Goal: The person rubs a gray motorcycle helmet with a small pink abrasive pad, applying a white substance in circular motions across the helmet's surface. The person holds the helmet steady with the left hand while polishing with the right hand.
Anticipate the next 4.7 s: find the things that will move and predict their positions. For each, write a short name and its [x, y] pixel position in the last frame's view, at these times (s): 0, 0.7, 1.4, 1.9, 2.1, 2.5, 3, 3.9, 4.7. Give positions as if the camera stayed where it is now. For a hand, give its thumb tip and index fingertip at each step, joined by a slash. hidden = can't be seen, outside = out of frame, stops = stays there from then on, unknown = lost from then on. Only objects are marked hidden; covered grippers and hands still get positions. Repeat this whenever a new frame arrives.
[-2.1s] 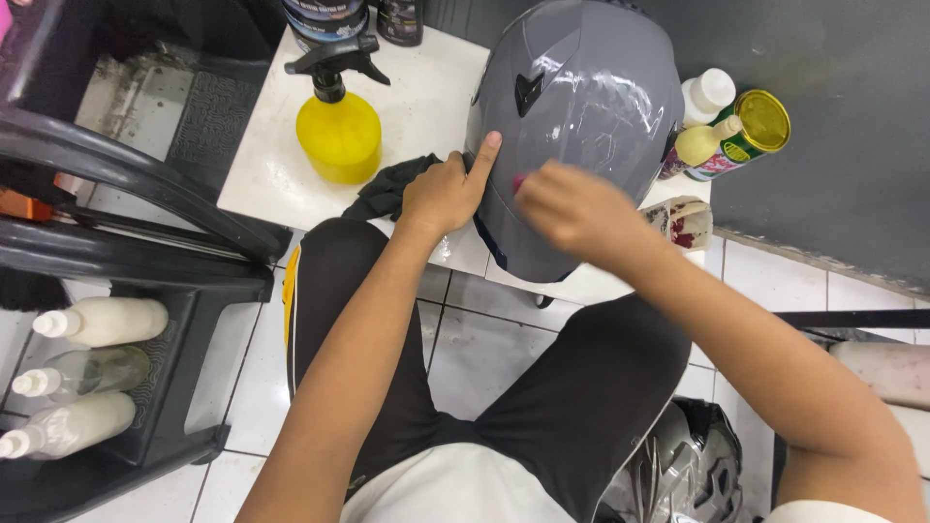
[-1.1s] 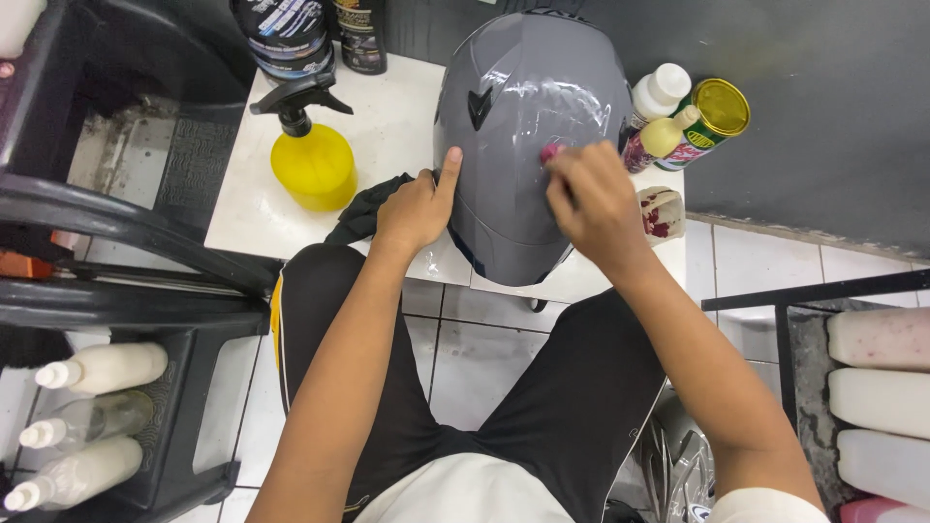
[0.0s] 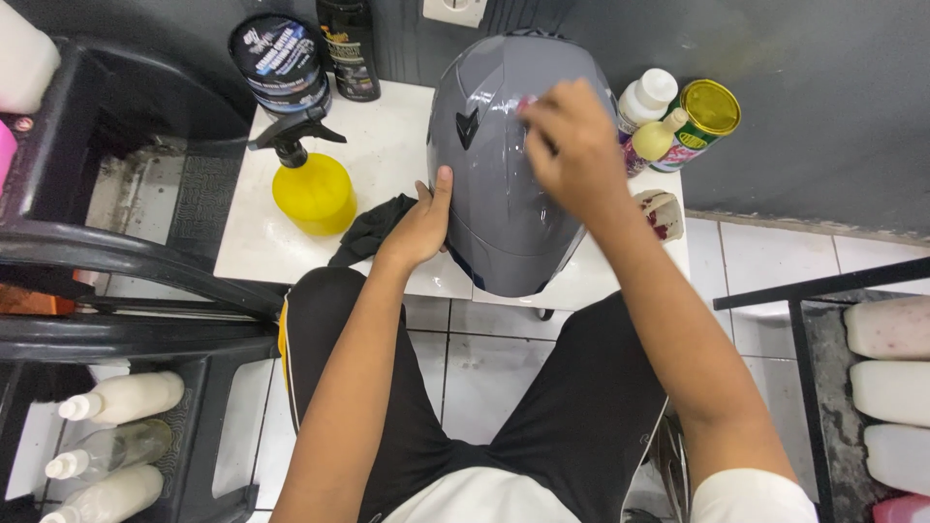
small pink abrasive pad: [525, 106] [515, 93] [499, 100] [490, 134] [485, 147] [498, 113] [531, 101] [522, 156] [540, 156]
right hand: [535, 116]/[523, 108] [530, 102]/[511, 105] [511, 112]/[493, 107] [502, 149]/[484, 144] [492, 156]/[489, 162] [501, 130]/[499, 133] [534, 126]/[525, 124] [538, 162]/[524, 163] [558, 161]/[542, 157]

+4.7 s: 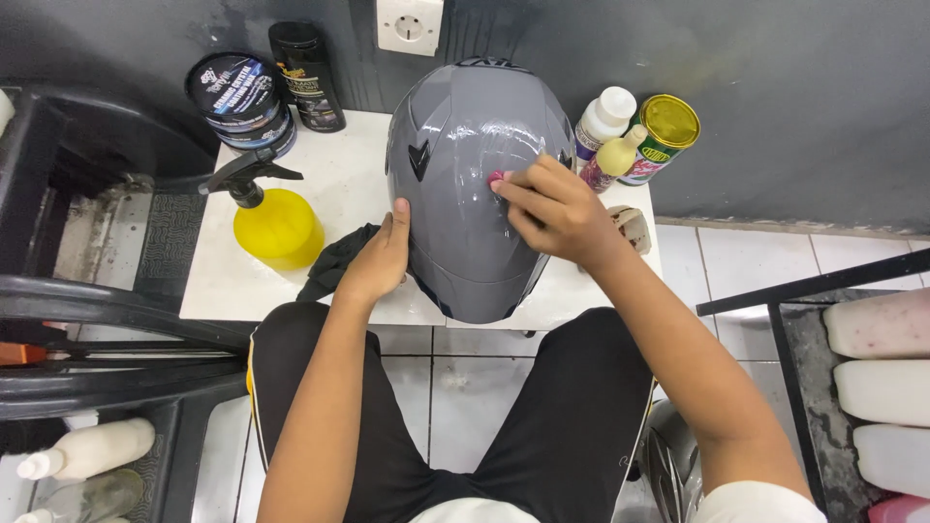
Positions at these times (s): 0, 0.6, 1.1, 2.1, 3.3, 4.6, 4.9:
small pink abrasive pad: [497, 180] [523, 140] [524, 183] [509, 222] [552, 192] [559, 169] [549, 156]
left hand: [401, 195]/[392, 219] [402, 194]/[392, 219] [403, 192]/[392, 216] [403, 189]/[398, 215] [408, 184]/[392, 200] [413, 163]/[386, 179] [413, 168]/[385, 180]
right hand: [515, 184]/[498, 182] [537, 156]/[519, 142] [534, 200]/[517, 190] [516, 237]/[511, 237] [549, 205]/[551, 206] [557, 175]/[559, 182] [547, 170]/[548, 175]

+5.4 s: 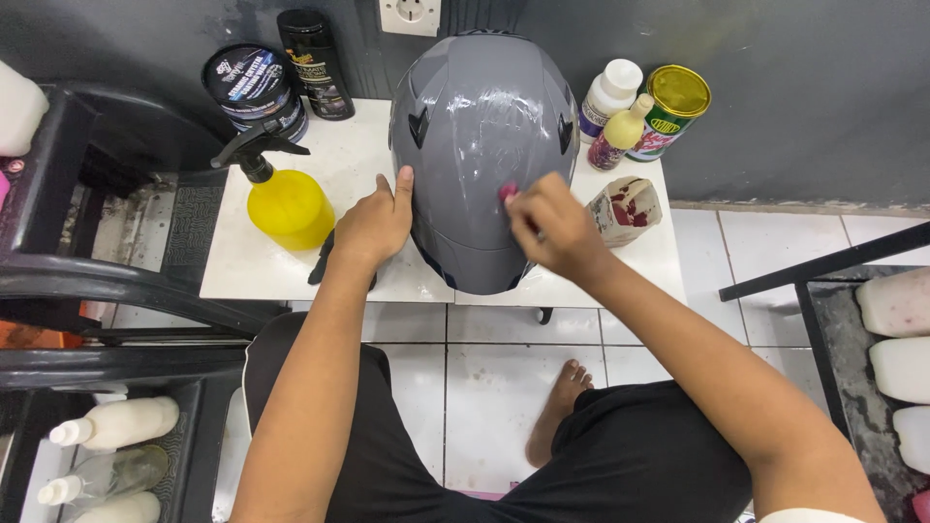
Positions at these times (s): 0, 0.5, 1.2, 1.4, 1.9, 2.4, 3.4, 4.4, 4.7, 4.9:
small pink abrasive pad: [507, 192] [527, 137] [498, 137] [462, 194] [467, 137] [477, 161] [501, 150] [524, 104] [511, 116] [509, 106]
left hand: [407, 169]/[380, 186] [401, 171]/[377, 188] [400, 169]/[378, 192] [400, 172]/[381, 199] [402, 172]/[384, 203] [401, 171]/[383, 205] [401, 173]/[381, 204] [401, 168]/[389, 204] [401, 167]/[394, 211] [399, 166]/[395, 215]
right hand: [510, 201]/[512, 210] [528, 153]/[519, 152] [502, 157]/[491, 153] [475, 199]/[463, 200] [473, 157]/[460, 155] [485, 178]/[473, 183] [507, 177]/[496, 174] [527, 124]/[515, 122] [518, 121]/[510, 123] [512, 124]/[499, 116]

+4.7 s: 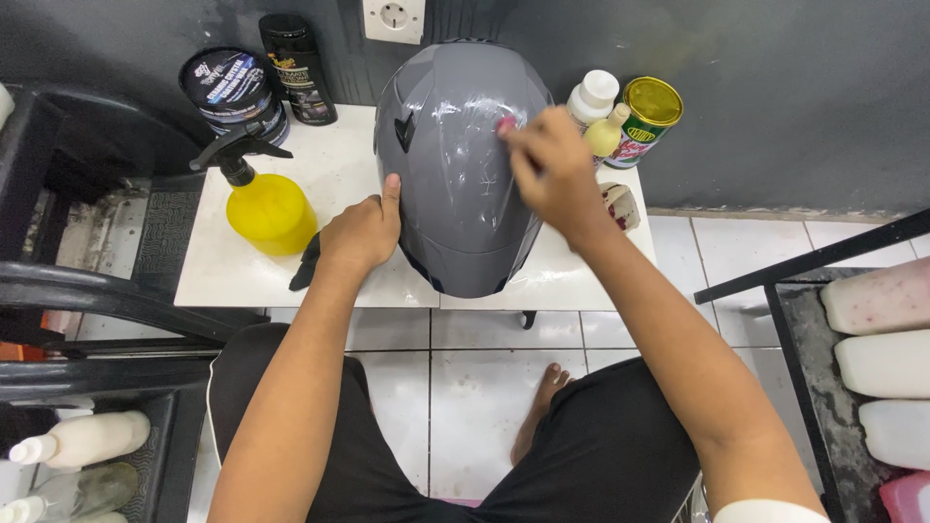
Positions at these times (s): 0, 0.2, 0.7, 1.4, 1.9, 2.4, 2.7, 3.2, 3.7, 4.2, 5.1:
small pink abrasive pad: [504, 126] [503, 117] [487, 118] [459, 131] [481, 83] [449, 118] [454, 102] [454, 130] [456, 121] [458, 88] [413, 147]
left hand: [395, 175]/[386, 218] [393, 174]/[387, 223] [397, 173]/[393, 238] [396, 173]/[398, 249] [396, 175]/[404, 245] [393, 176]/[398, 236] [392, 178]/[396, 230] [392, 181]/[395, 230] [393, 184]/[391, 228] stops
right hand: [511, 132]/[504, 133] [505, 134]/[493, 127] [495, 130]/[486, 124] [471, 138]/[464, 141] [485, 104]/[473, 98] [453, 132]/[445, 129] [457, 127]/[449, 123] [461, 149]/[452, 142] [464, 138]/[457, 132] [462, 116]/[453, 109] [430, 156]/[426, 159]

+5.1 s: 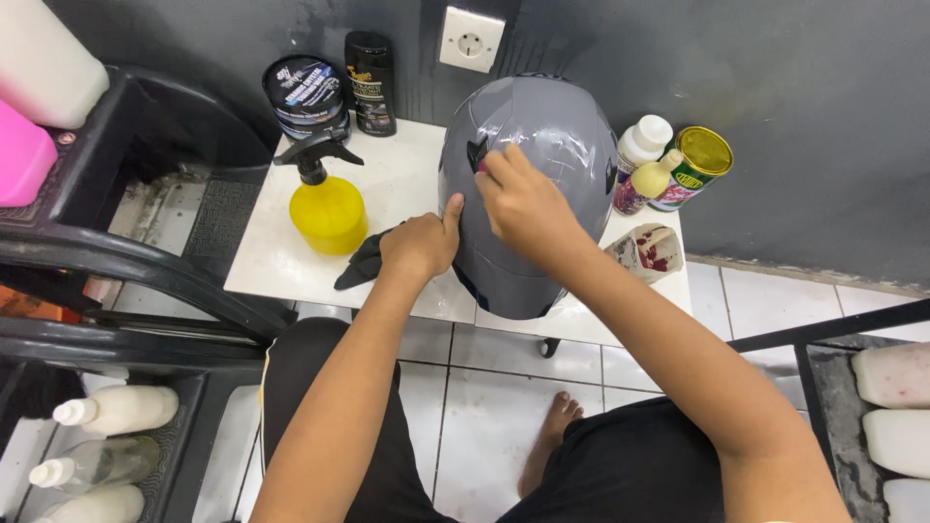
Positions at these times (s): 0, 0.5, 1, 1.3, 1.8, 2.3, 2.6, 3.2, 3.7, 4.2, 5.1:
small pink abrasive pad: [482, 167] [496, 141] [497, 150] [508, 136] [493, 162] [503, 141] [496, 141] [486, 167] [507, 150] [505, 154] [549, 104]
right hand: [497, 177]/[493, 180] [502, 161]/[501, 170] [496, 175]/[495, 177] [503, 164]/[499, 164] [494, 177]/[488, 174] [513, 156]/[499, 158] [513, 157]/[496, 156] [507, 170]/[493, 176] [519, 163]/[502, 165] [522, 156]/[508, 160] [561, 111]/[544, 102]

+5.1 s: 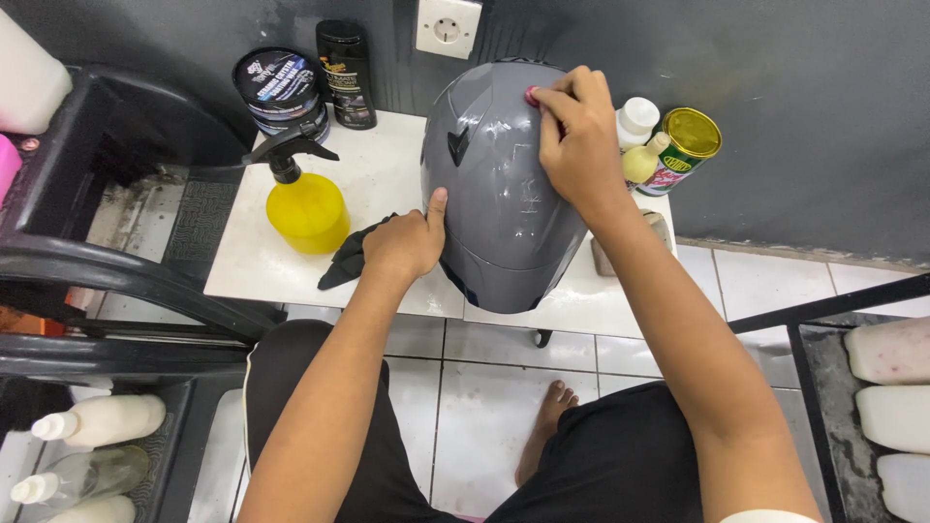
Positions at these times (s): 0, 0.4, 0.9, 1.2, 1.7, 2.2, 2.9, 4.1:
small pink abrasive pad: [532, 96] [561, 96] [532, 126] [502, 147] [543, 107] [493, 134] [497, 148] [508, 110]
left hand: [442, 191]/[425, 246] [439, 191]/[421, 245] [433, 191]/[413, 229] [432, 191]/[414, 230] [430, 190]/[414, 232] [430, 190]/[415, 233] [433, 192]/[417, 230] [434, 189]/[424, 244]
right hand: [544, 103]/[526, 94] [571, 110]/[553, 102] [551, 132]/[535, 132] [521, 151]/[506, 154] [550, 120]/[533, 119] [506, 147]/[490, 150] [503, 165]/[493, 157] [526, 126]/[501, 113]

